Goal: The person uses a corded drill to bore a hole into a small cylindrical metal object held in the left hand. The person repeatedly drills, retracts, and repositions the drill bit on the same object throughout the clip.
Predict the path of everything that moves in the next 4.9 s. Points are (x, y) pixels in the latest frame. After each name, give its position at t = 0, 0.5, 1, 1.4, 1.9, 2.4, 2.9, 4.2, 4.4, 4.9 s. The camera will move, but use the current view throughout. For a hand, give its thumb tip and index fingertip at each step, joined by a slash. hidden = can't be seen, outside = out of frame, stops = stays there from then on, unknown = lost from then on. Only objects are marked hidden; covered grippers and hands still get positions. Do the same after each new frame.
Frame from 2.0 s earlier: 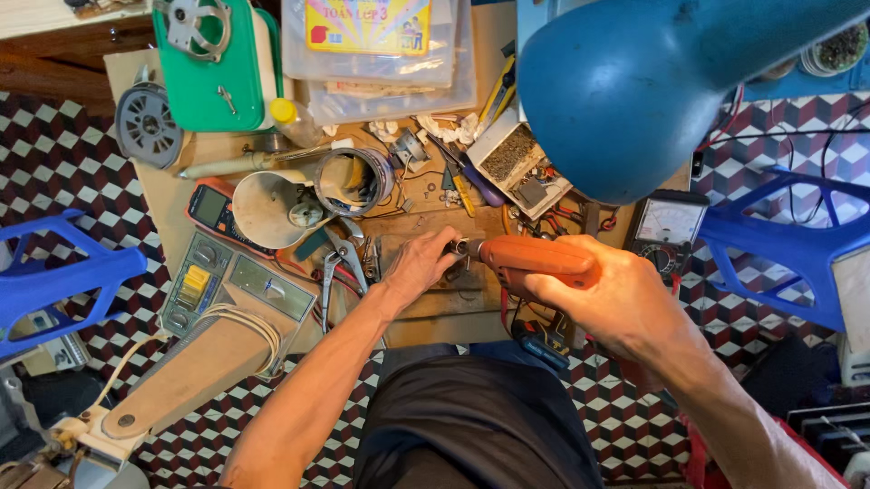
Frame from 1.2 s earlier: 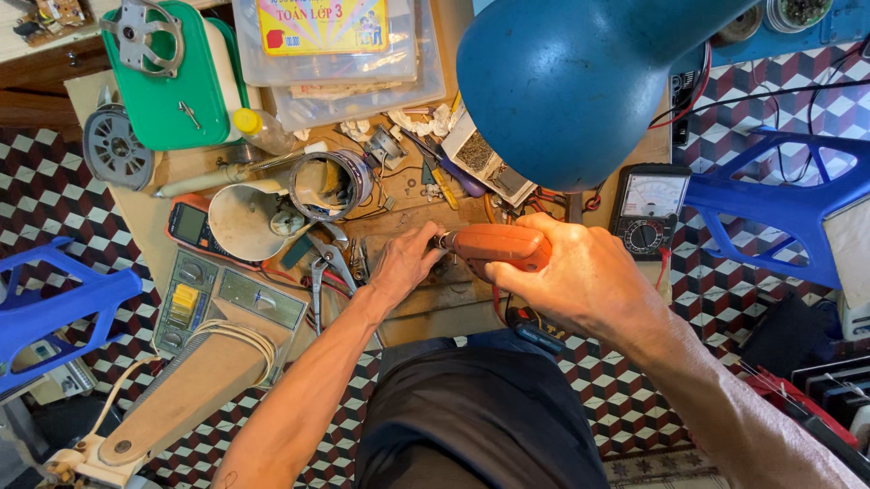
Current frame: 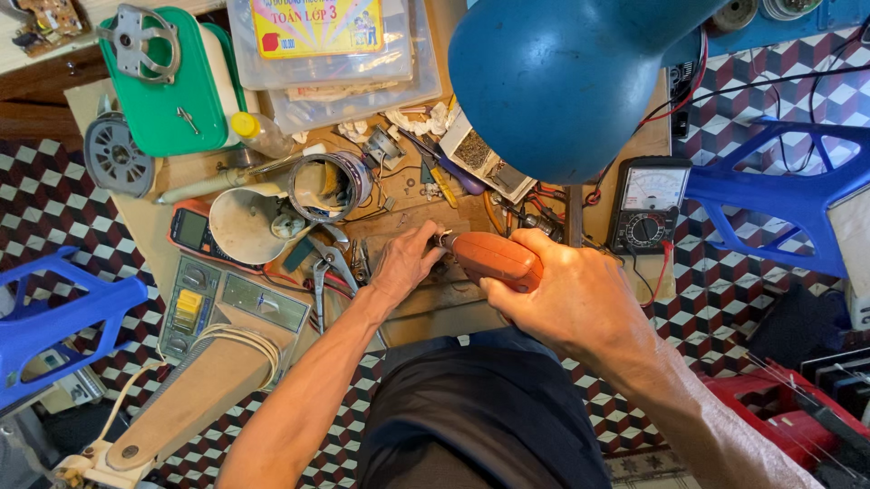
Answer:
orange corded drill: (495, 259) (504, 255) (511, 246) (519, 242) (516, 242) (507, 243) (480, 241) (501, 251) (509, 248) (512, 241)
small metal cylinder: (444, 239) (430, 240) stops
left hand: (441, 252)/(436, 232) (429, 249)/(426, 230) (427, 250)/(422, 232) stops
right hand: (486, 283)/(509, 243) (500, 278)/(518, 241) (506, 267)/(521, 247) (510, 259)/(526, 241) (511, 263)/(525, 237) (499, 265)/(517, 242) (474, 262)/(489, 231) (493, 271)/(509, 243) (501, 266)/(518, 237) (507, 258)/(519, 240)

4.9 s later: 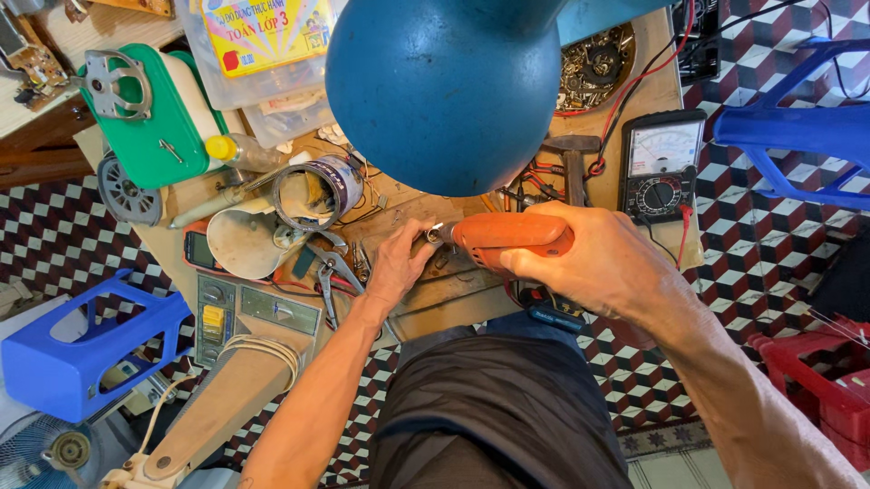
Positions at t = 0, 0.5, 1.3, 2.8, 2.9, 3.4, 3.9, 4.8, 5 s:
orange corded drill: (508, 235) (482, 231) (477, 231) (471, 235) stops
right hand: (502, 255)/(518, 232) (477, 256)/(492, 228) (466, 256)/(486, 225) (460, 258)/(480, 228) (461, 257)/(481, 231) (463, 255)/(480, 226) stops

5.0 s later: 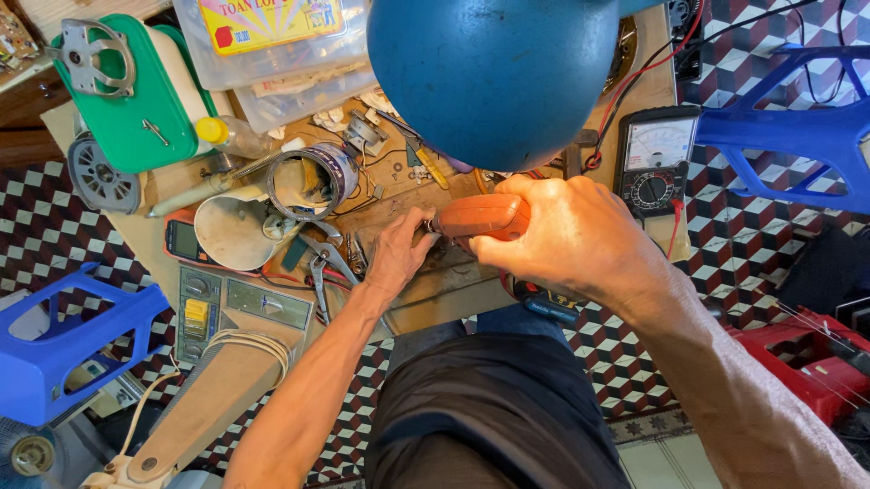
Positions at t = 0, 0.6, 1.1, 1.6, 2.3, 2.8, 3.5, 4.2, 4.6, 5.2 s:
orange corded drill: (481, 217) (478, 215) (475, 215) (475, 216) (474, 219) (473, 220) (483, 224) (568, 237) (544, 243) (517, 236)
right hand: (478, 241)/(490, 210) (475, 238)/(492, 205) (470, 237)/(488, 202) (469, 238)/(492, 215) (470, 242)/(486, 214) (468, 246)/(486, 212) (477, 247)/(496, 216) (567, 262)/(590, 209) (538, 268)/(561, 215) (508, 261)/(530, 215)

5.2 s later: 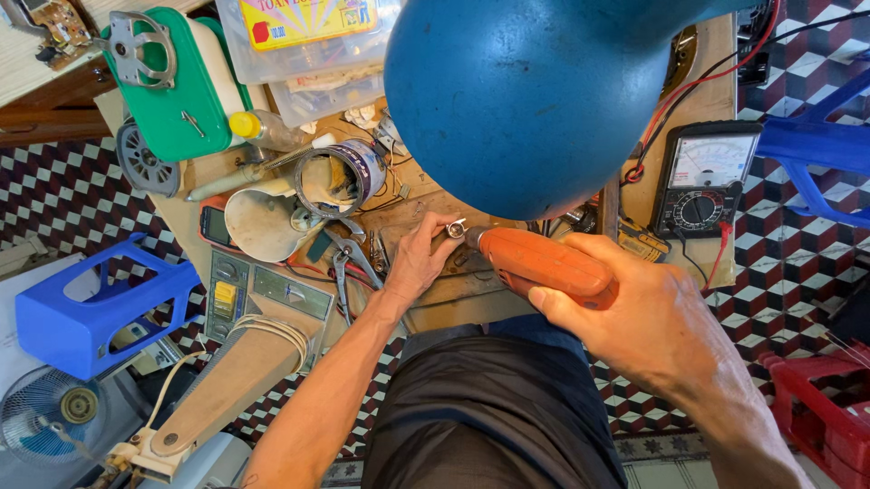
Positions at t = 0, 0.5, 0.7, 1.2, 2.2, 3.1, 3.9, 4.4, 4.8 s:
orange corded drill: (544, 265) (537, 259) (537, 259) (533, 258) (521, 247) (541, 243) (532, 247) (519, 249) (518, 253)
small metal cylinder: (455, 230) (455, 231) (455, 230) (456, 230) (474, 234) (485, 229) (493, 229) stops
left hand: (460, 239)/(451, 222) (460, 241)/(452, 222) (460, 240)/(452, 220) (460, 241)/(452, 221) (479, 244)/(472, 224) (491, 238)/(479, 223) (494, 238)/(486, 224) stops
right hand: (532, 292)/(560, 243) (526, 283)/(550, 243) (524, 285)/(550, 241) (520, 284)/(548, 238) (515, 277)/(540, 211) (540, 277)/(568, 207) (528, 282)/(556, 209) (514, 280)/(537, 205) (516, 287)/(530, 206)

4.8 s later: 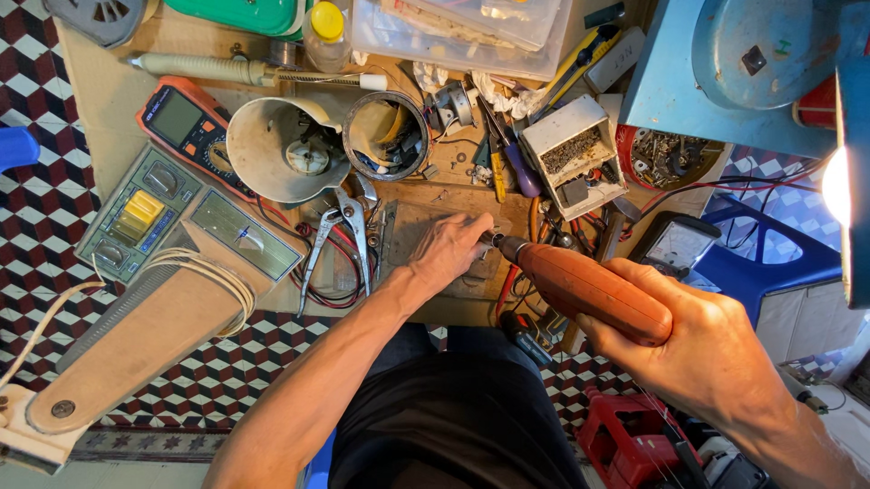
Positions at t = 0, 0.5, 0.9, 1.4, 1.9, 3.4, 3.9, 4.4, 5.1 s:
orange corded drill: (589, 292) (590, 293) (588, 292) (587, 291) (588, 288) (636, 317) (606, 323) (601, 324) (594, 326)
small metal cylinder: (485, 238) (486, 238) (486, 237) (483, 237) (481, 235) (460, 225) (451, 228) stops
left hand: (481, 247)/(482, 230) (483, 247)/(482, 232) (481, 247)/(482, 230) (478, 247)/(480, 229) (476, 246)/(480, 229) (461, 237)/(456, 217) (458, 238)/(451, 218) stops
right hand: (585, 325)/(611, 253) (588, 324)/(616, 256) (586, 325)/(613, 260) (586, 327)/(612, 255) (585, 321)/(614, 257) (646, 337)/(646, 300) (628, 348)/(621, 311) (620, 351)/(610, 315) (611, 347)/(600, 317)

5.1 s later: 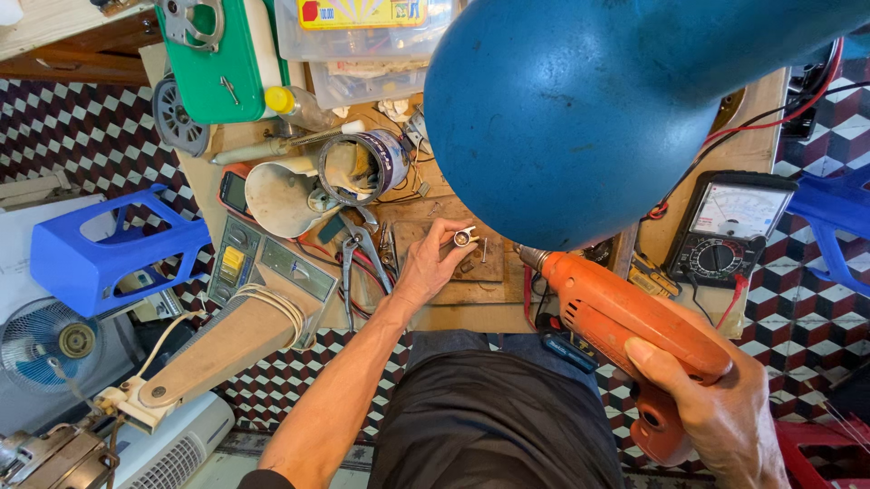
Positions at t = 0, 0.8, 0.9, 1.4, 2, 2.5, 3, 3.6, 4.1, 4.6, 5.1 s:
orange corded drill: (627, 319) (633, 319) (634, 319) (635, 324) (637, 332) (626, 349) (617, 358) (568, 315) (543, 293) stops
right hand: (641, 342)/(644, 309) (644, 347)/(654, 309) (645, 345)/(655, 308) (646, 351)/(659, 311) (652, 362)/(666, 323) (638, 379)/(653, 334) (625, 386)/(635, 343) (564, 341)/(596, 301) (523, 314)/(548, 278) (525, 324)/(554, 271) (528, 319)/(552, 272)

